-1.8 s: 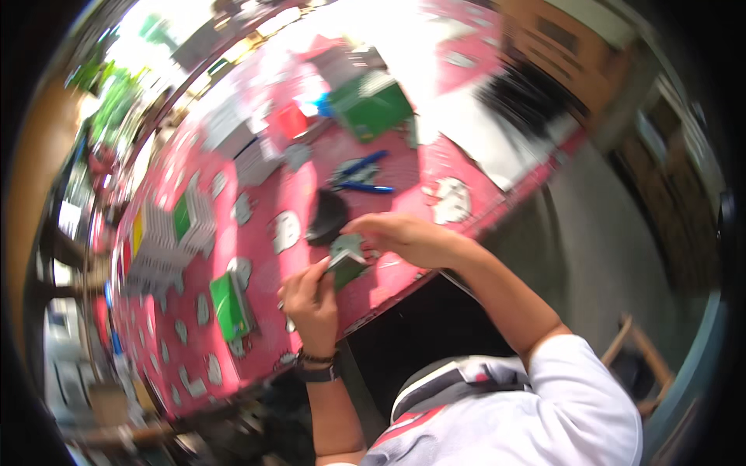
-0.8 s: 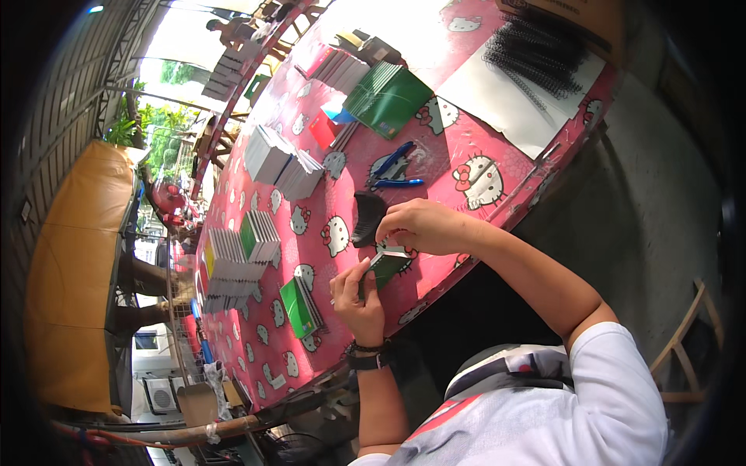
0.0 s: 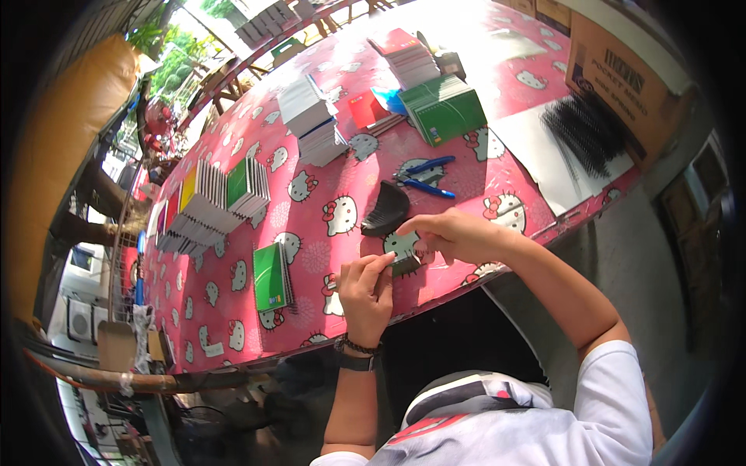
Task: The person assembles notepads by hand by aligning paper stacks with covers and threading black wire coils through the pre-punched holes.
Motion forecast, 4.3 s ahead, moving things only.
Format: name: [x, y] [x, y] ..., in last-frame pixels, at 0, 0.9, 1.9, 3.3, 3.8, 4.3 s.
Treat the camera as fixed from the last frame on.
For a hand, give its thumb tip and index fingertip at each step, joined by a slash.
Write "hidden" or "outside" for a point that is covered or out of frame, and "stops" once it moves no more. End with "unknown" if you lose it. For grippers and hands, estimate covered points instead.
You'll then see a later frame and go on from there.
black rubber pad: [387, 209] [397, 226] [419, 243] [413, 252] [414, 238] [418, 241]
green notepad: [396, 264] [370, 283] [397, 270] [399, 277] [392, 277] [395, 272]
black wire coil: [427, 256] [448, 260] [461, 255] [442, 270] [389, 272] [387, 266]
left hand: [390, 272]/[391, 256] [429, 268]/[418, 257] [421, 274]/[384, 242] [411, 280]/[364, 269] [410, 278]/[365, 269] [410, 277]/[368, 265]
right hand: [420, 260]/[403, 235] [408, 246]/[391, 220] [425, 249]/[417, 248] [419, 261]/[408, 255] [428, 278]/[400, 228] [429, 277]/[403, 245]

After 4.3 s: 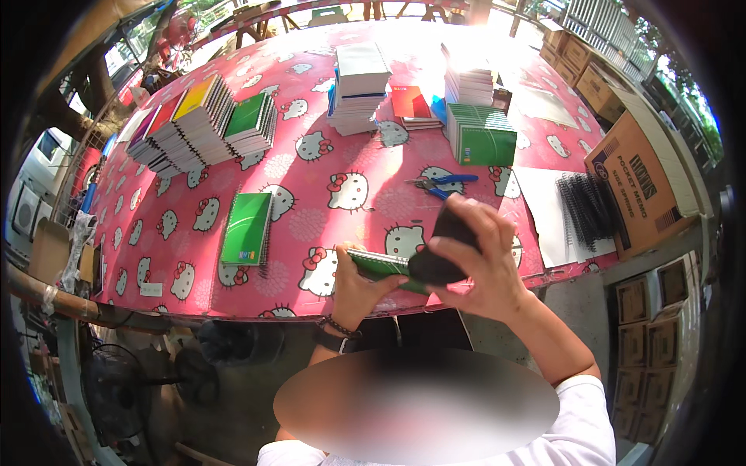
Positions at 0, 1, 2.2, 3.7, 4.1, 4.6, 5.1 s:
black rubber pad: [448, 247] hidden [438, 270] [428, 224] stops
green notepad: [386, 268] [389, 269] [384, 273] [416, 272] [403, 282] [405, 301] [355, 291]
black wire coil: [390, 260] [394, 258] [399, 274] [416, 249] [401, 264] [414, 284] [338, 255]
left hand: [401, 278]/[360, 251] [403, 278]/[362, 252] [411, 285]/[367, 257] [403, 259]/[389, 243] [374, 264]/[369, 254] [384, 276]/[381, 270] [322, 248]/[319, 239]
right hand: [436, 284]/[434, 245] [439, 318]/[415, 293] [457, 278]/[429, 269] [407, 255]/[407, 233] [400, 265]/[390, 244] [388, 281]/[398, 263] [391, 266]/[396, 233]

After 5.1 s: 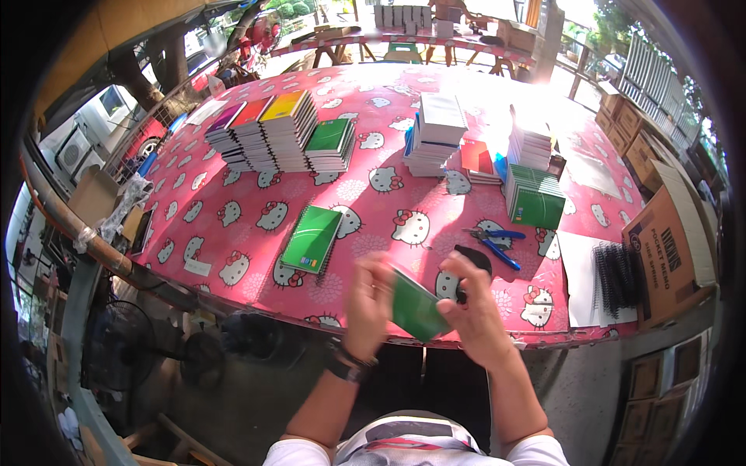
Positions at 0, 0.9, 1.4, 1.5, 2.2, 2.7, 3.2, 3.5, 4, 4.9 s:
green notepad: [417, 306] [310, 230] stops
green notepad: [537, 210] [537, 210] [534, 205] [542, 201] [438, 304] [444, 310] [438, 302] [438, 301] [435, 300] [418, 295]
black wire coil: [395, 278] [328, 242] stops
black wire coil: hidden hidden hidden hidden hidden hidden [597, 265] [600, 261] [467, 302] [478, 311]
left hand: [388, 268]/[386, 261] [329, 244]/[293, 202] [336, 248]/[303, 189] [362, 250]/[329, 191] [408, 296]/[400, 269] [441, 316]/[457, 308] [441, 312]/[455, 303] [442, 312]/[456, 303] [447, 310]/[460, 297] [437, 295]/[448, 288]
right hand: [445, 295]/[454, 268] [519, 265]/[519, 255] [533, 197]/[534, 185] [542, 187]/[547, 180] [465, 313]/[470, 301] [592, 269]/[602, 266] [593, 267]/[596, 263] [605, 261]/[611, 249] [461, 312]/[465, 292] [489, 349]/[482, 333]

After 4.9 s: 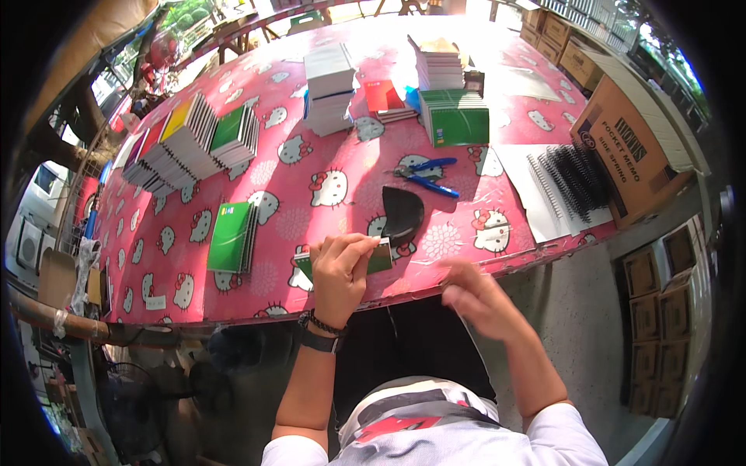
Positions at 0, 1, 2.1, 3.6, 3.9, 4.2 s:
black rubber pad: [402, 213] [402, 213] [404, 225] [442, 202] stops
green notepad: [343, 259] [362, 262] [360, 273] [359, 250] [361, 253] [366, 252]
black wire coil: [420, 256] [431, 256] [437, 276] [429, 249] [432, 248] [434, 253]
left hand: [370, 252]/[377, 241] [390, 264]/[399, 251] [413, 275]/[404, 267] [392, 261]/[389, 246] stops
right hand: [444, 294]/[432, 279] [423, 268]/[413, 249] [409, 254]/[394, 206] [444, 243]/[441, 221] [438, 250]/[436, 239] [437, 260]/[438, 249]

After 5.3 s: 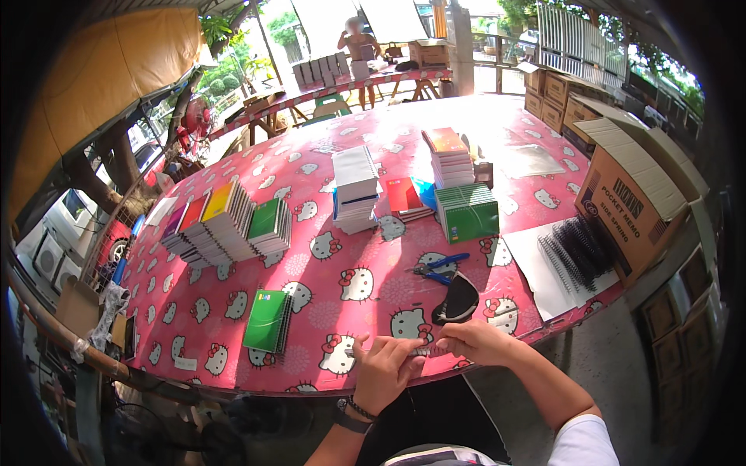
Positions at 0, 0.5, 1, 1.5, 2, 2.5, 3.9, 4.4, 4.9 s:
black rubber pad: [458, 298] [451, 310] [446, 309] [437, 350] [429, 340] [425, 327] [430, 298] stops
green notepad: [389, 352] [388, 354] [383, 354] [385, 357] [385, 352] [386, 350] [408, 346] [412, 355] [410, 362]
black wire coil: [443, 348] [454, 356] [452, 358] [448, 363] [455, 361] [431, 355] [410, 339] [407, 342] [416, 347]
left hand: [421, 356]/[417, 347] [422, 358]/[417, 345] [405, 361]/[396, 351] [404, 363]/[394, 354] [405, 361]/[394, 346] [401, 352]/[357, 323] [380, 345]/[373, 332] [389, 345]/[391, 336] [391, 349]/[390, 341]
right hand: [438, 351]/[443, 343] [448, 326]/[446, 286] [441, 329]/[441, 294] [449, 343]/[429, 341] [428, 335]/[416, 337] [428, 322]/[412, 329] [429, 313]/[427, 289] [408, 350]/[402, 332] [402, 353]/[401, 333]

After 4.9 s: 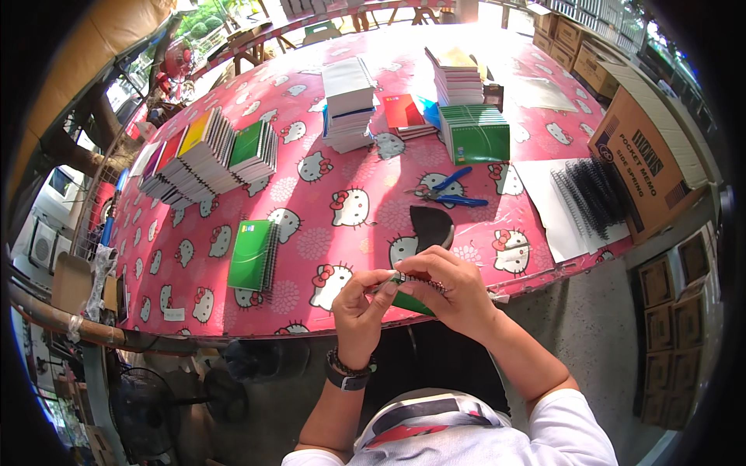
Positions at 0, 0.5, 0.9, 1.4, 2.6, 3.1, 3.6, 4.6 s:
black rubber pad: [431, 226] [431, 226] [431, 226] [408, 222] [415, 219] stops
green notepad: [410, 298] [402, 304] [252, 246] [245, 254] stops
green notepad: [481, 143] [481, 143] [481, 143] [481, 143] [382, 278] [394, 276] [396, 276] [382, 282]
black wire coil: [417, 281] [391, 284] [279, 257] [261, 255] stops
black wire coil: [568, 200] [568, 200] [568, 200] [568, 200] [568, 200] [568, 200] [547, 208] [443, 266]
left hand: [390, 284]/[389, 274] [391, 287]/[382, 274] [222, 269]/[212, 259] [227, 278]/[218, 270] [376, 284]/[370, 266] [381, 291]/[396, 269] [383, 286]/[400, 266] [419, 287]/[418, 262]
right hand: [403, 289]/[402, 265] [388, 292]/[395, 275] [423, 265]/[428, 220] [416, 258]/[412, 217] [417, 270]/[421, 259] [439, 237]/[430, 237] [532, 203]/[530, 193] [447, 286]/[431, 251]

